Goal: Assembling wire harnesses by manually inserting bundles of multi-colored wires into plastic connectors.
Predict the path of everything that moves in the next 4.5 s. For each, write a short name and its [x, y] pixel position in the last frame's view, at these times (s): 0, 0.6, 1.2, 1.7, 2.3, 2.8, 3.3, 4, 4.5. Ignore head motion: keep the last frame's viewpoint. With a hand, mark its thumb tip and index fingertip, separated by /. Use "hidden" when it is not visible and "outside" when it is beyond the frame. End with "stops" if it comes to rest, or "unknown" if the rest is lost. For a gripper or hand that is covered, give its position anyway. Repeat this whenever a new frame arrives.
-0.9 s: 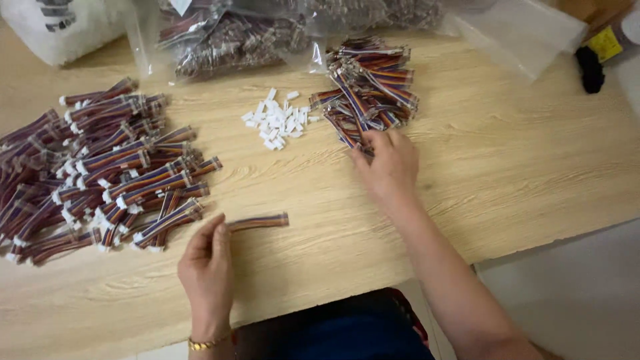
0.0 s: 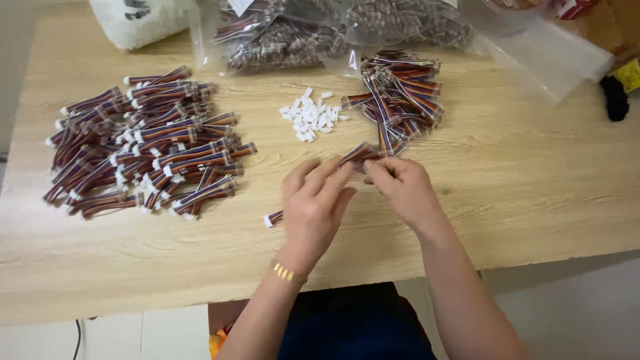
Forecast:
multi-colored wire bundle: [360, 155] [313, 161] [342, 205] [343, 210] [361, 185] [339, 204] [343, 194] [348, 191] [347, 198]
left hand: [352, 189]/[350, 168] [299, 143]/[305, 137] [347, 199]/[351, 199] [344, 206]/[353, 209] [333, 197]/[336, 202] [332, 200]/[332, 199] [321, 185]/[329, 183] [340, 190]/[339, 184] [332, 188]/[333, 184]
right hand: [366, 164]/[364, 177] [354, 164]/[347, 155] [344, 179]/[343, 183] [350, 181]/[349, 192] [398, 157]/[394, 157] [340, 195]/[347, 199] [346, 193]/[344, 195] [349, 194]/[347, 194] [347, 199]/[347, 202]

